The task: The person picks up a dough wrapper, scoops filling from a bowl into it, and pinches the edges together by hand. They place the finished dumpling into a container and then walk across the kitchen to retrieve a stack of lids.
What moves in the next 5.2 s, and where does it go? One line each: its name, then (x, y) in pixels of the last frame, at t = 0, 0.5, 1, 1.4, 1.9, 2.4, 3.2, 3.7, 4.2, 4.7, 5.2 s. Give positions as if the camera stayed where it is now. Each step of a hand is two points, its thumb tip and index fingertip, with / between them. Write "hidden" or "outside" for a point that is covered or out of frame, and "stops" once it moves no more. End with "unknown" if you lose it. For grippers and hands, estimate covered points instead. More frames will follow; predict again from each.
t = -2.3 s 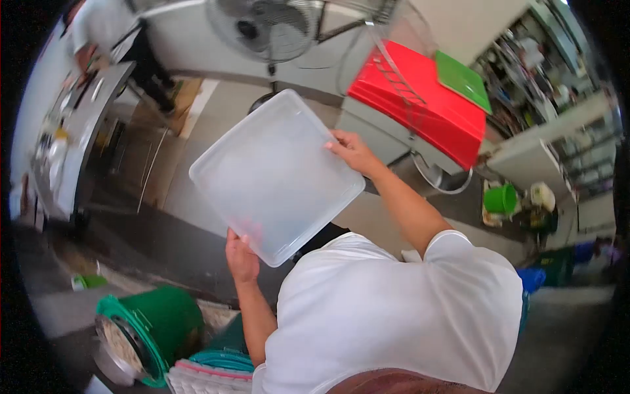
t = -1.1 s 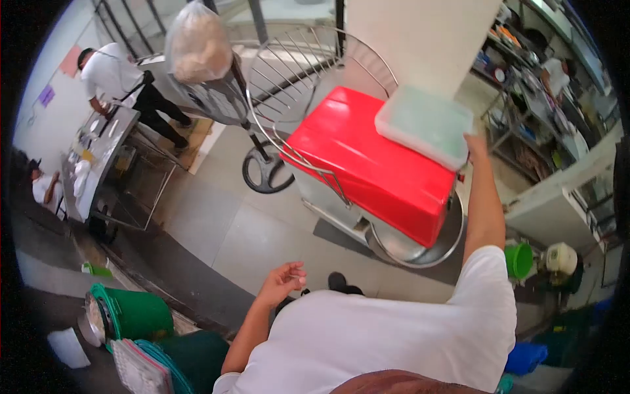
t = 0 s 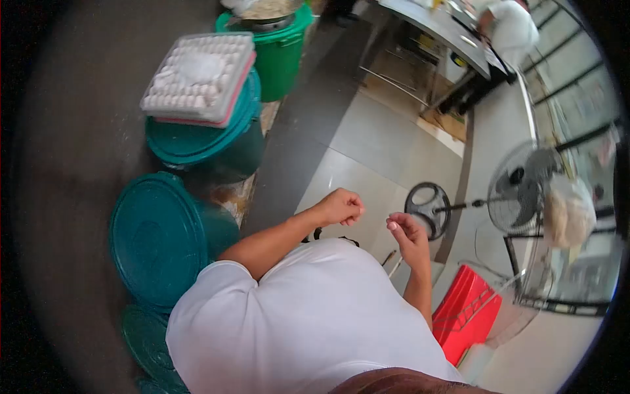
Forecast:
small white dough scrap: hidden (163, 78) (163, 78) (158, 72) (166, 61) hidden hidden hidden hidden (383, 25) (413, 16)
left hand: (363, 211)/(360, 211) (284, 116)/(284, 116) (167, 82)/(163, 80) (156, 74)/(149, 71) (157, 64)/(154, 64) (184, 45)/(179, 42) outside outside outside (334, 28)/(332, 24) (339, 35)/(333, 36)
right hand: (393, 222)/(392, 217) (334, 129)/(333, 130) (256, 59)/(254, 61) (227, 51)/(227, 54) (185, 37)/(183, 41) (180, 29)/(176, 40) outside outside (282, 7)/(277, 9) (387, 28)/(387, 27) (425, 16)/(425, 19)

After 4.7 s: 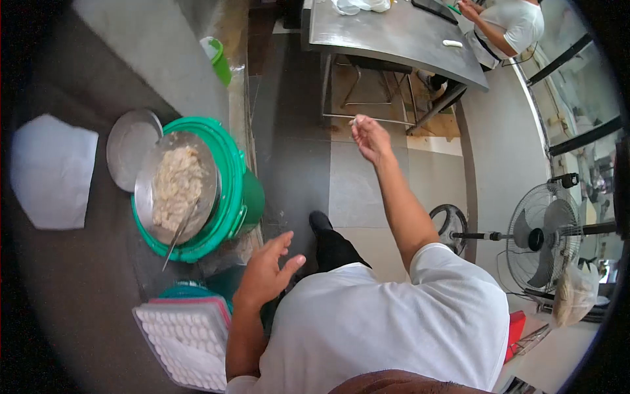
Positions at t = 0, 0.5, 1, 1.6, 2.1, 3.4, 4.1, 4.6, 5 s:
small white dough scrap: (352, 122) (383, 58) (401, 20) hidden hidden hidden hidden hidden hidden
metal filling spatula: (179, 234) (179, 234) (179, 234) (179, 234) hidden hidden hidden (183, 220) (187, 220)
round dough wrapper (dumpling): hidden hidden hidden hidden hidden (192, 372) (169, 376) (207, 217) (231, 177)
left hand: (299, 257)/(286, 231) (302, 220)/(291, 206) (299, 214)/(289, 202) (251, 263)/(253, 254) outside/(204, 393) (204, 393)/(202, 393) (171, 373)/(163, 371) (164, 253)/(160, 246) (163, 243)/(166, 229)
right hand: (359, 118)/(357, 114) (395, 41)/(397, 45) (392, 35)/(389, 35) (250, 239)/(246, 241) (171, 356)/(171, 352) (180, 369)/(176, 368) (145, 358)/(161, 357) (194, 200)/(191, 205) (222, 157)/(218, 167)

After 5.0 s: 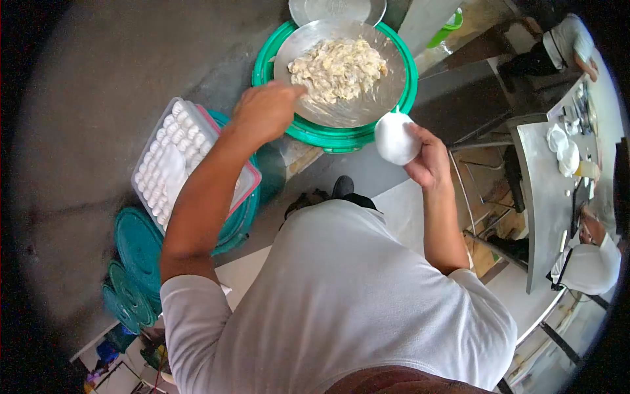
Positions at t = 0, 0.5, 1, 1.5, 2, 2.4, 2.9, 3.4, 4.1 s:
metal filling spatula: (315, 102) (324, 109) (357, 130) (332, 100) (322, 107) (330, 97) (330, 91) (332, 105) (313, 110)
round dough wrapper (dumpling): (397, 138) (398, 141) (383, 135) (388, 141) (390, 141) (388, 138) (390, 140) (390, 139) (382, 142)
left hand: (287, 101)/(301, 92) (289, 107)/(305, 98) (318, 136)/(332, 130) (304, 108)/(321, 100) (296, 107)/(311, 98) (298, 105)/(312, 96) (305, 103)/(319, 93) (300, 108)/(316, 101) (279, 115)/(296, 107)
right hand: (412, 121)/(397, 118) (423, 128)/(407, 124) (409, 120)/(391, 116) (412, 124)/(394, 121) (413, 125)/(396, 122) (411, 122)/(394, 118) (413, 124)/(397, 121) (412, 124)/(397, 121) (405, 125)/(388, 124)

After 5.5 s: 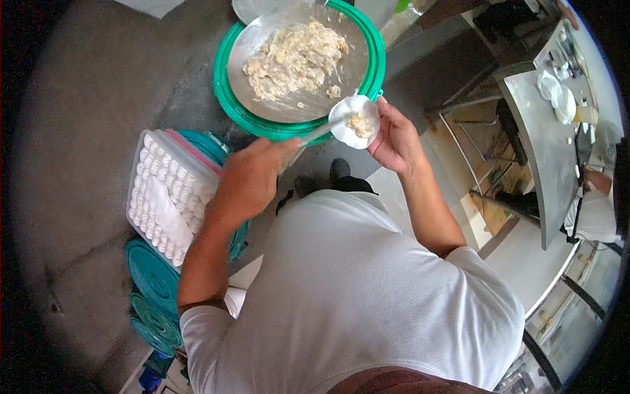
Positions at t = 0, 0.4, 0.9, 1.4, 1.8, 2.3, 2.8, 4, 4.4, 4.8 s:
metal filling spatula: (321, 131) (323, 125) (243, 123) stops
round dough wrapper (dumpling): (354, 121) (352, 121) (323, 110) (265, 127) (196, 220) (173, 279) (172, 306) (170, 308) (165, 304) (168, 300)
left hand: (274, 154)/(292, 136) (275, 149)/(293, 133) (296, 105)/(302, 91) (247, 154)/(250, 124) (229, 218)/(200, 192) (183, 283)/(172, 266) (180, 312)/(165, 298) (177, 314)/(162, 303) (175, 312)/(160, 301) (175, 306)/(162, 295)
right hand: (384, 96)/(360, 95) (377, 94)/(352, 95) (339, 90)/(326, 85) (291, 145)/(271, 101) (212, 229)/(191, 176) (188, 276)/(176, 267) (181, 301)/(169, 298) (176, 306)/(166, 303) (173, 307)/(164, 303) (174, 302)/(166, 297)

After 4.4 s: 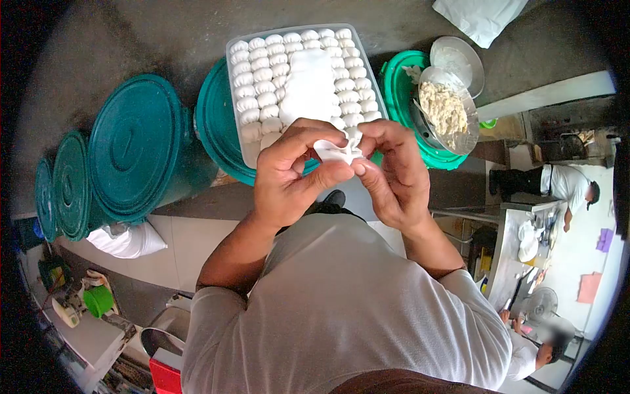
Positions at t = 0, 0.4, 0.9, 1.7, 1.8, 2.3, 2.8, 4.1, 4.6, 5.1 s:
round dough wrapper (dumpling): (339, 149) (360, 149) (414, 139) (388, 134) (367, 127) (309, 117) (201, 137) (274, 142) (262, 138) (250, 133)
left hand: (350, 170)/(340, 138) (366, 163)/(358, 136) (415, 141)/(408, 124) (374, 118)/(380, 109) (347, 112)/(360, 104) (307, 118)/(308, 94) (200, 138)/(193, 118) (276, 164)/(277, 141) (229, 135)/(220, 121) (242, 136)/(234, 125)
right hand: (354, 162)/(359, 145) (372, 157)/(377, 144) (423, 141)/(422, 128) (405, 131)/(401, 119) (386, 130)/(382, 115) (320, 103)/(326, 113) (281, 135)/(255, 83) (275, 123)/(256, 79) (280, 152)/(259, 151) (290, 160)/(279, 152)

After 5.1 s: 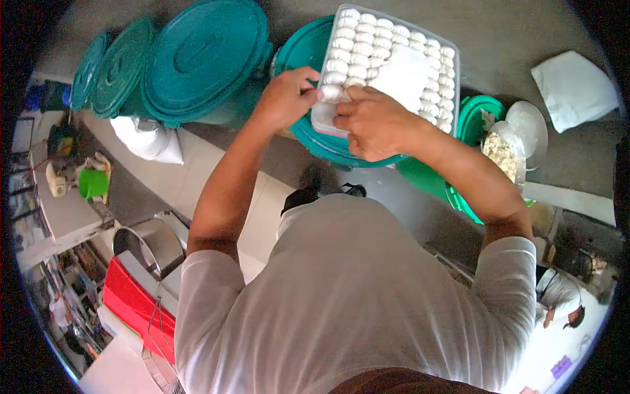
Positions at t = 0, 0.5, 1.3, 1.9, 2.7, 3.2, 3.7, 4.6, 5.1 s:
bunch of white dough wrappers: (404, 77) (394, 91) (391, 92) (402, 69) (413, 83) (406, 92) stops
left hand: (321, 92)/(317, 79) (326, 75)/(319, 61) (367, 69)/(364, 58) (411, 67)/(412, 55) (423, 86)/(432, 73) (414, 98)/(425, 83) (411, 96)/(422, 82) (402, 97)/(416, 81) (404, 91)/(422, 77)
right hand: (357, 135)/(349, 123) (415, 75)/(402, 56) (409, 70)/(396, 57) (433, 63)/(436, 31) (458, 76)/(463, 75) (426, 93)/(435, 90) (425, 98)/(433, 91) (428, 88)/(428, 87) (423, 94)/(422, 87)

